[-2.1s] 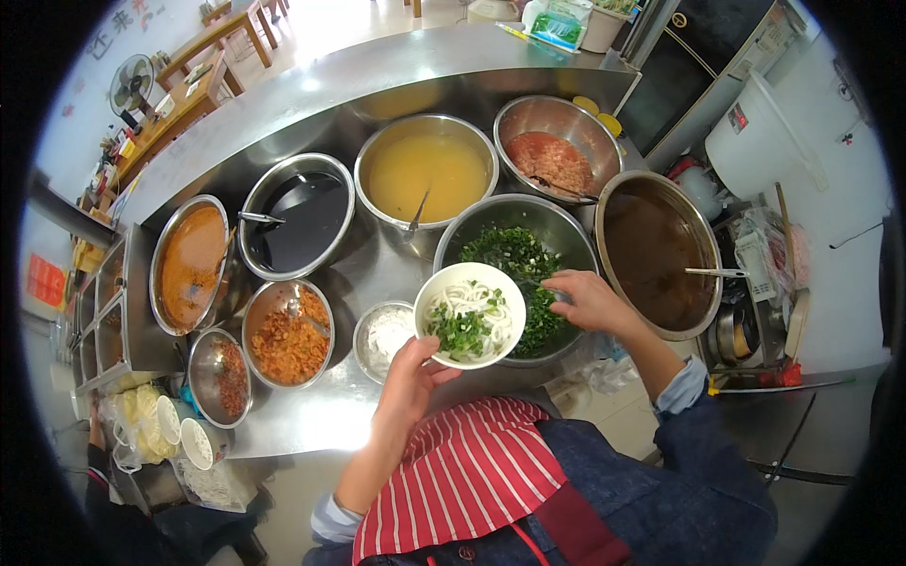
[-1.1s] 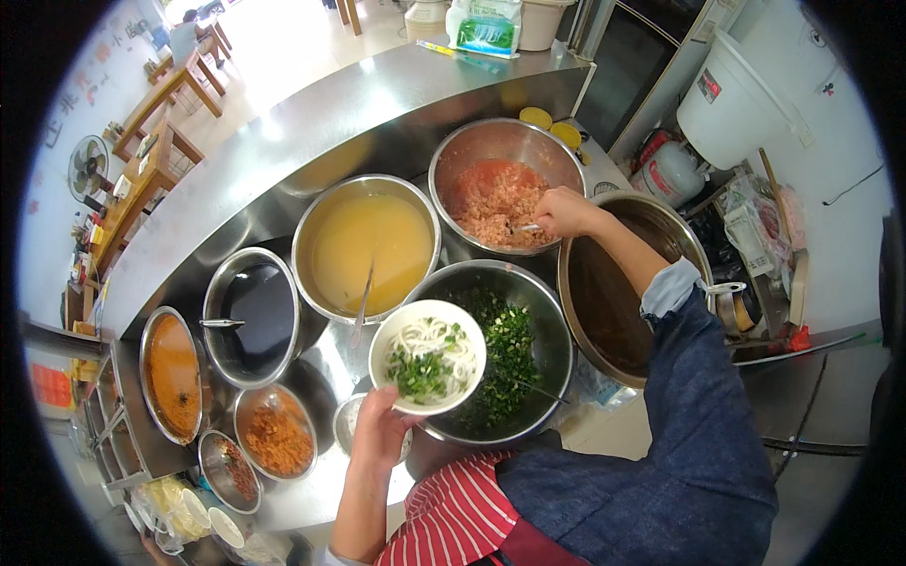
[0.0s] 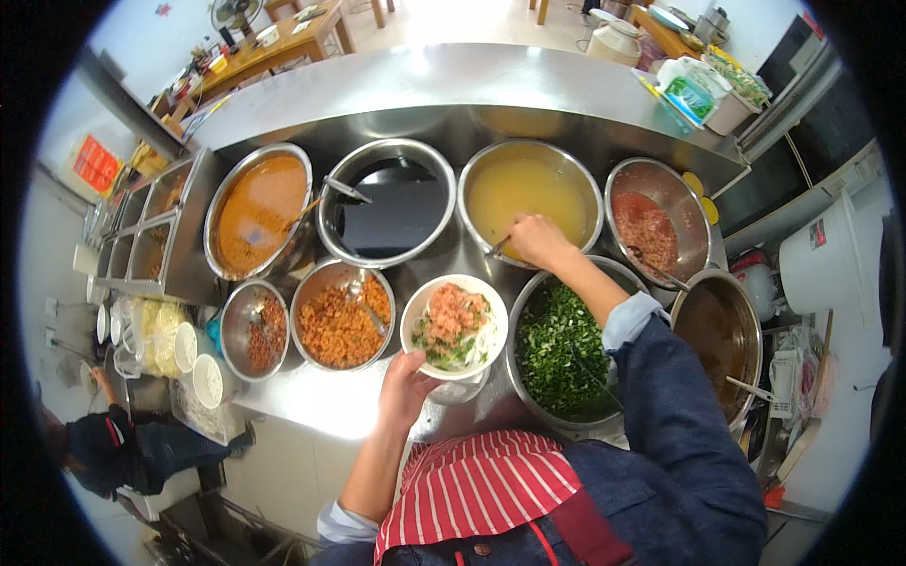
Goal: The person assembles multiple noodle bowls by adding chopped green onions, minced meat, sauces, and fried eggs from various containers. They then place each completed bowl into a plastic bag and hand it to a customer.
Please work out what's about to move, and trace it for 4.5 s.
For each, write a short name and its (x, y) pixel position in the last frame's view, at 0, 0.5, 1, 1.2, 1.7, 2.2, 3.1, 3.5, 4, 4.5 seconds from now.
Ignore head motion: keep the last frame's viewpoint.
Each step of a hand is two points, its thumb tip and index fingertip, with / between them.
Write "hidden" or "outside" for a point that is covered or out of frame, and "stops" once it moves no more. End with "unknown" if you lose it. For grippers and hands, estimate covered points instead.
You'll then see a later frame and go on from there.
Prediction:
white paper noodle bowl: (454, 327) (464, 293) (480, 273) (480, 274) (473, 290) (386, 412) (313, 358) (306, 364) (319, 344) (335, 298)
long metal broth spoon: (500, 245) (598, 221) (592, 218) (585, 218) (545, 235) (494, 245) stops
metal sauce ladle: (347, 190) (347, 190) (347, 190) (347, 190) (347, 190) (347, 190) (347, 190) (348, 189) (414, 185) (437, 198)
left hand: (418, 354)/(431, 337) (434, 313)/(443, 312) (457, 288)/(459, 291) (458, 290)/(458, 293) (448, 311)/(456, 311) (363, 441)/(375, 421) (289, 381)/(304, 374) (276, 385)/(295, 369) (283, 363)/(303, 354) (305, 318)/(324, 315)
right hand: (516, 235)/(509, 232) (603, 224)/(597, 221) (620, 226)/(610, 225) (603, 215)/(596, 216) (568, 254)/(558, 249) (390, 306)/(385, 300) (364, 323)/(366, 313) (373, 198)/(370, 182) (420, 171)/(424, 168) (482, 169)/(481, 172)

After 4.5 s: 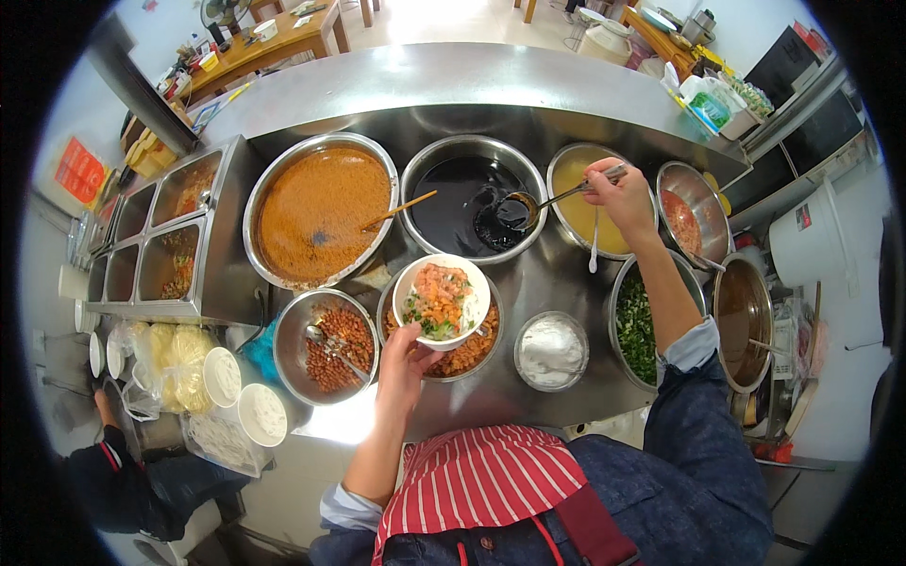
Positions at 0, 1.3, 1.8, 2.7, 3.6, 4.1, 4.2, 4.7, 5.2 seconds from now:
white paper noodle bowl: (440, 300) (441, 376) (378, 444) (342, 420) (324, 332) (330, 319) stops
metal sauce ladle: (558, 197) (510, 229) (359, 260) stops
metal peanut spoon: (337, 352) (337, 352) (337, 352) (332, 391) (360, 365) stops
wooden-handled chili ladle: (399, 209) (399, 209) (399, 209) (399, 209) (301, 235) (361, 242) (374, 236) (349, 207) (356, 208)
left hand: (412, 326)/(422, 321) (419, 412)/(429, 393) (365, 477)/(368, 457) (326, 447)/(337, 437) (305, 360)/(317, 356) (312, 342)/(324, 335) stops
right hand: (592, 173)/(588, 175) (561, 233)/(555, 225) (373, 359)/(366, 352) (380, 371)/(366, 373) (327, 229)/(323, 224) (401, 208)/(398, 218) (430, 191)/(424, 204) (410, 177)/(404, 182) (433, 171)/(425, 180)

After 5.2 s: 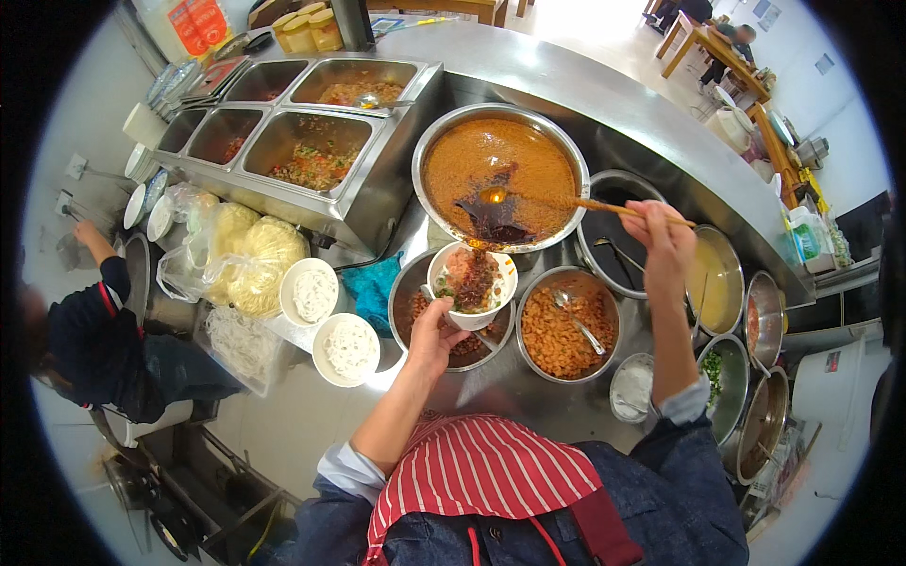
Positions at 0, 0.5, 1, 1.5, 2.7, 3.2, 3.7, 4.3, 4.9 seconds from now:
white paper noodle bowl: (473, 283) (472, 284) (456, 354) (263, 508) outside outside outside outside outside
wooden-handled chili ladle: (580, 202) (586, 213) (604, 225) stops
slotted metal spatula: hidden hidden hidden (194, 563) (194, 563) (192, 565) (138, 520) (158, 519) (157, 523)
left hand: (447, 298)/(451, 295) (447, 298)/(454, 296) (424, 384)/(441, 368) (274, 534)/(274, 515) outside outside outside outside outside
right hand: (654, 209)/(639, 210) (661, 219)/(645, 219) (629, 250)/(622, 240) (298, 457)/(293, 448) outside outside (134, 511)/(136, 512) (154, 502)/(154, 503) (156, 507)/(156, 507)

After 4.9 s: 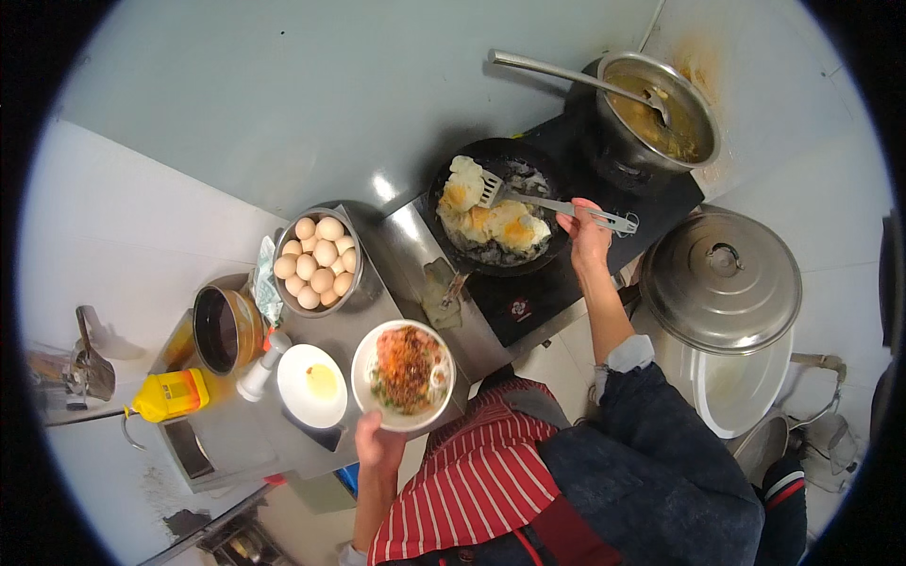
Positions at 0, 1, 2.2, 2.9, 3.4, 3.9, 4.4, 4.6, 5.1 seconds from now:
white paper noodle bowl: (402, 375) (452, 284) outside outside outside stops
slotted metal spatula: (552, 205) (601, 247) (371, 377) hidden hidden hidden hidden hidden hidden
fried egg: (463, 185) (466, 277) (360, 552) outside outside stops
left hand: (376, 413)/(387, 376) (434, 302)/(441, 282) (384, 560)/(375, 541) outside outside outside outside outside outside
right hand: (580, 206)/(577, 199) (689, 223)/(674, 214) (408, 441)/(394, 439) (356, 540)/(350, 539) outside outside outside outside outside

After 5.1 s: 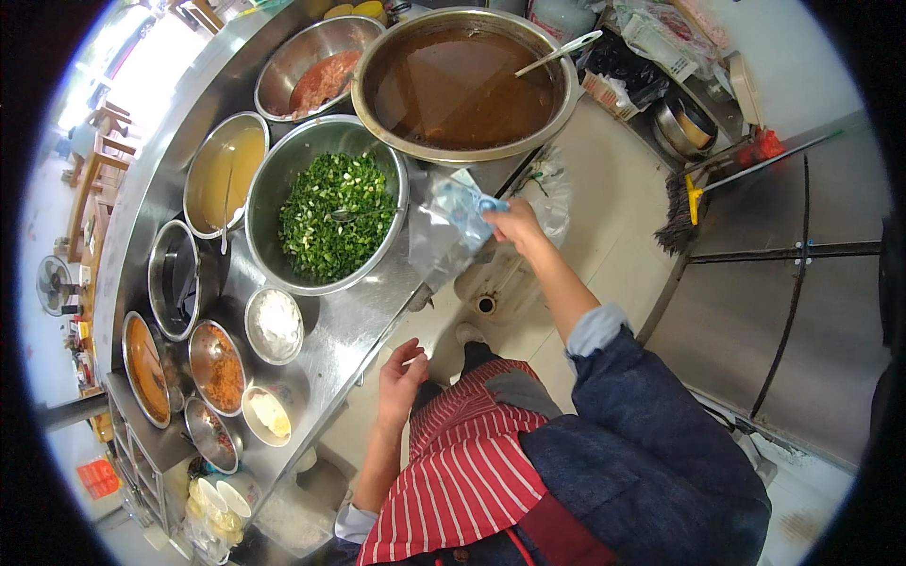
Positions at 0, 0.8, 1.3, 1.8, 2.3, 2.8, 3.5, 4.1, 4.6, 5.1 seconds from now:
clear plastic bag: (442, 241) (438, 223) (459, 242) (429, 262) (410, 371) (337, 434) (350, 510) (350, 507) (338, 506) (336, 511)
blue plastic bag packet: (469, 207) (533, 215) (566, 217) (603, 220) (546, 185) hidden hidden hidden hidden hidden
left hand: (427, 355)/(415, 336) (430, 283)/(433, 251) (458, 283)/(460, 261) (431, 309)/(433, 284) (390, 398)/(402, 379) (338, 465)/(350, 441) (348, 513)/(344, 502) (338, 523)/(330, 508) (369, 506)/(375, 505) (356, 531)/(361, 534)
right hand: (481, 218)/(487, 213) (554, 210)/(547, 199) (590, 198)/(579, 186) (622, 228)/(627, 221) (534, 202)/(554, 177) (348, 409)/(342, 401) (343, 498)/(337, 492) (341, 481)/(345, 480) (372, 502)/(369, 492) (339, 467)/(339, 465)

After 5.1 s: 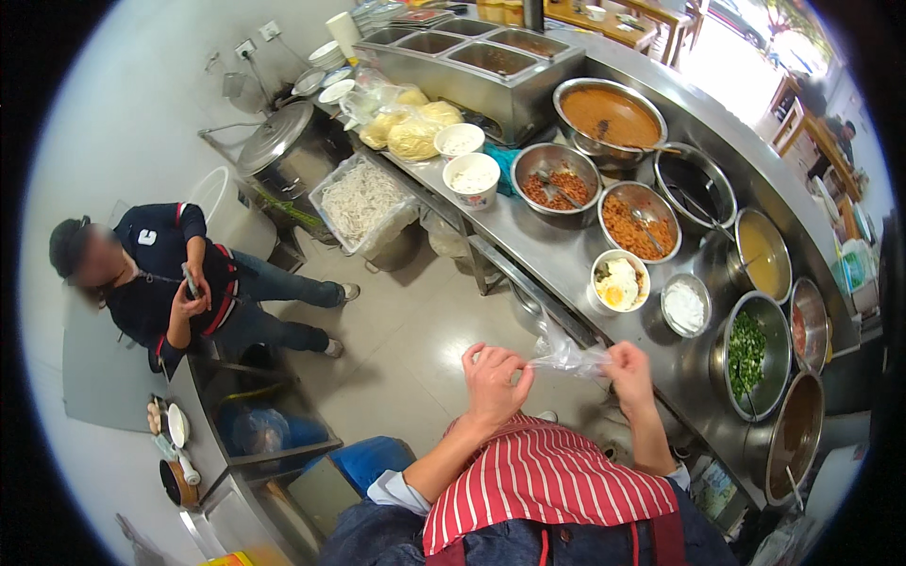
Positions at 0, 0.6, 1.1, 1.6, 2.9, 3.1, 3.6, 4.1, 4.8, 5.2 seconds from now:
white paper noodle bowl: (619, 282) (619, 282) (619, 282) (620, 285) (605, 297) (604, 301) (608, 288) (608, 298) stops
fried egg: (617, 284) (617, 284) (617, 284) (619, 287) (607, 295) (605, 298) (612, 282) stops
clear plastic bag: (566, 354) (570, 370) (552, 407) (530, 334) (585, 321) (589, 319) (598, 297) (616, 267) (603, 301) (606, 296)
left hand: (528, 366)/(521, 370) (524, 386)/(511, 343) (527, 382)/(533, 357) (486, 309)/(491, 297) (570, 283)/(570, 286) (563, 283)/(559, 287) (574, 267)/(569, 275) (606, 278)/(606, 264) (583, 282)/(576, 284) (581, 279)/(573, 283)
right hand: (602, 360)/(614, 365) (598, 346)/(605, 342) (570, 403)/(587, 376) (626, 319)/(629, 314) (624, 318)/(620, 312) (637, 316)/(639, 312) (651, 285)/(644, 292) (628, 286)/(632, 270) (625, 331)/(623, 333) (634, 322)/(634, 327)

